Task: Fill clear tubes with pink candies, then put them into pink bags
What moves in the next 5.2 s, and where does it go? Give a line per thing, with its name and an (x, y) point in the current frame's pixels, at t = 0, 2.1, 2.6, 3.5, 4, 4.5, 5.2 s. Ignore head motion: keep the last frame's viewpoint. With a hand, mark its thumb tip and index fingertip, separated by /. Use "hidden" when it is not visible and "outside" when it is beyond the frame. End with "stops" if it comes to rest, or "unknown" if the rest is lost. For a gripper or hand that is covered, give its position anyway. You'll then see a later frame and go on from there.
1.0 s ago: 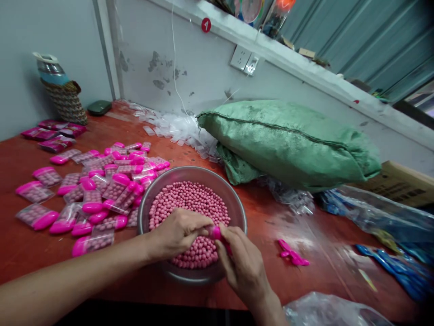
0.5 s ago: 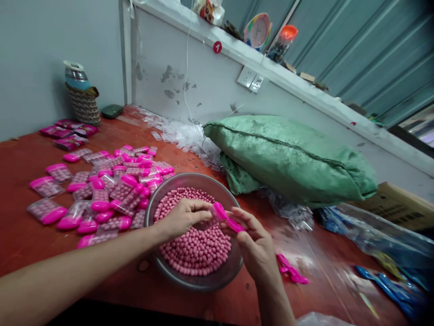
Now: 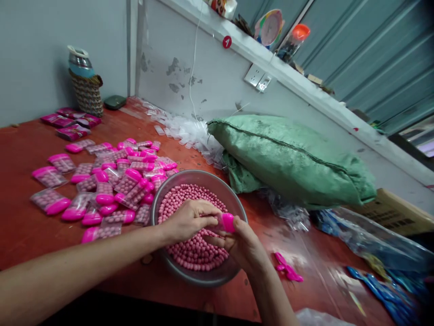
clear candy tube: hidden (239, 184) (240, 196) (241, 220) (235, 226) (216, 229) (221, 228)
pink flip cap: hidden hidden hidden (278, 248) (256, 228) (226, 230) (233, 230)
left hand: (219, 221)/(229, 220) (239, 187)/(238, 186) unknown
right hand: (234, 218)/(221, 215) (250, 204)/(254, 193) (258, 235)/(254, 225) (281, 244)/(275, 240) (255, 232)/(252, 221) (226, 237)/(224, 232) (242, 228)/(235, 219)

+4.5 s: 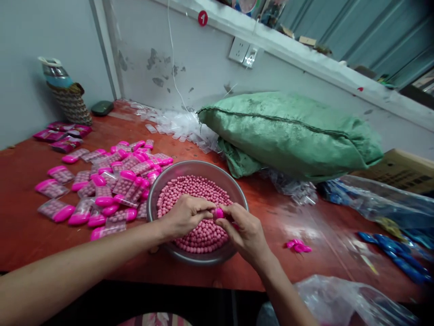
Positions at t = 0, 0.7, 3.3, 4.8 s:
pink flip cap: hidden hidden (274, 234) (259, 214)
left hand: (216, 214)/(224, 213) (218, 212)/(227, 206) (226, 212)/(224, 216) (219, 200)/(222, 198)
right hand: (220, 219)/(217, 215) (234, 208)/(227, 201) (280, 234)/(275, 229) (261, 216)/(255, 213)

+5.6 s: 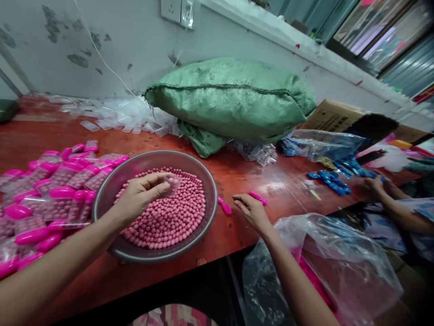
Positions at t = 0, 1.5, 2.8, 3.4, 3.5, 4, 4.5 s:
clear candy tube: (170, 185) (163, 192) (163, 198) (153, 193) (156, 195) (159, 200) (162, 199)
pink flip cap: (224, 206) (183, 187) (173, 194) (179, 180) (183, 181) (173, 193) (177, 192)
left hand: (172, 186)/(176, 177) (164, 196)/(172, 190) (168, 199)/(177, 200) (159, 184)/(167, 181) (162, 188)/(171, 185) (164, 195)/(173, 191) (165, 194)/(174, 194)
right hand: (237, 201)/(231, 198) (181, 184)/(180, 170) (178, 201)/(167, 194) (193, 192)/(189, 182) (193, 190)/(189, 185) (175, 191)/(166, 189) (178, 182)/(167, 189)

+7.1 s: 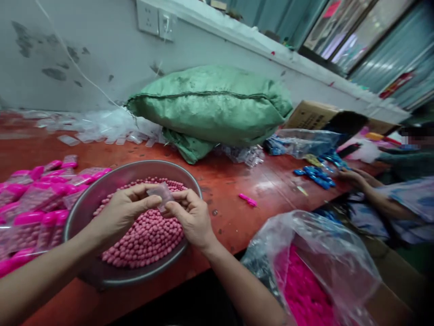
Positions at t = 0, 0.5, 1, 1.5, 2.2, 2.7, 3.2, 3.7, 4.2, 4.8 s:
clear candy tube: (160, 197) (172, 198) (181, 199) (164, 211) (142, 205) (143, 205) (147, 206) (144, 209) (147, 211) (145, 214)
pink flip cap: (248, 199) (246, 198) (248, 194) (179, 192) (177, 192) (164, 203) (160, 188) (162, 194) (163, 202) (158, 201)
left hand: (162, 197)/(166, 185) (155, 210)/(148, 217) (182, 200)/(185, 198) (163, 212)/(171, 207) (146, 206)/(155, 202) (143, 204)/(153, 199) (145, 210)/(156, 201) (146, 211)/(156, 203) (143, 218)/(155, 219) (150, 217)/(155, 224)
right hand: (169, 204)/(168, 200) (250, 204)/(247, 198) (246, 195)/(246, 195) (176, 210)/(169, 195) (173, 203)/(169, 196) (158, 201)/(152, 197) (157, 203)/(152, 184) (155, 210)/(154, 206) (158, 217)/(162, 220) (148, 222)/(139, 200)

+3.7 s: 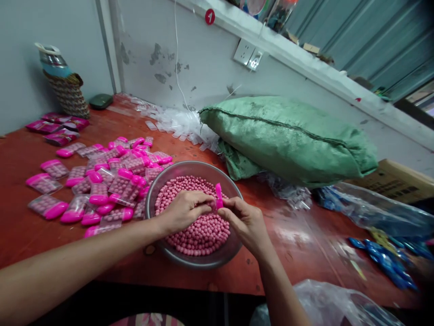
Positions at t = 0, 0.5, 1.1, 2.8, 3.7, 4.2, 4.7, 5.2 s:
metal bowl of pink candies: (195, 214) (195, 214) (195, 214) (189, 211) hidden hidden hidden (298, 219)
pink flip cap: (219, 197) (216, 204) (216, 206) hidden hidden hidden hidden hidden
filled candy tube with pink cap: hidden hidden hidden hidden hidden hidden (134, 148) (139, 199)
left hand: (213, 208)/(221, 205) (205, 212)/(212, 218) (213, 214)/(213, 222) unknown
right hand: (221, 211)/(218, 206) (218, 217)/(219, 221) (212, 217)/(211, 196) (241, 228)/(245, 208) unknown

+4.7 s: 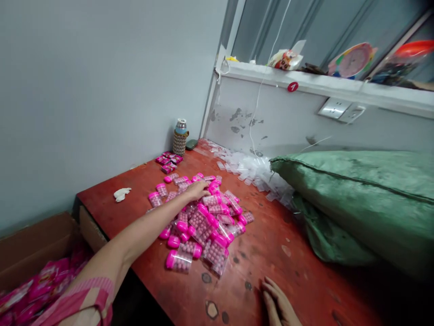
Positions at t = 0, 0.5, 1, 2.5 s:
filled candy tube with pink cap: (212, 186) (226, 247) (249, 321) (243, 312)
left hand: (209, 193)/(208, 191) (225, 249)/(225, 240) (237, 307)/(237, 296) (242, 300)/(251, 301)

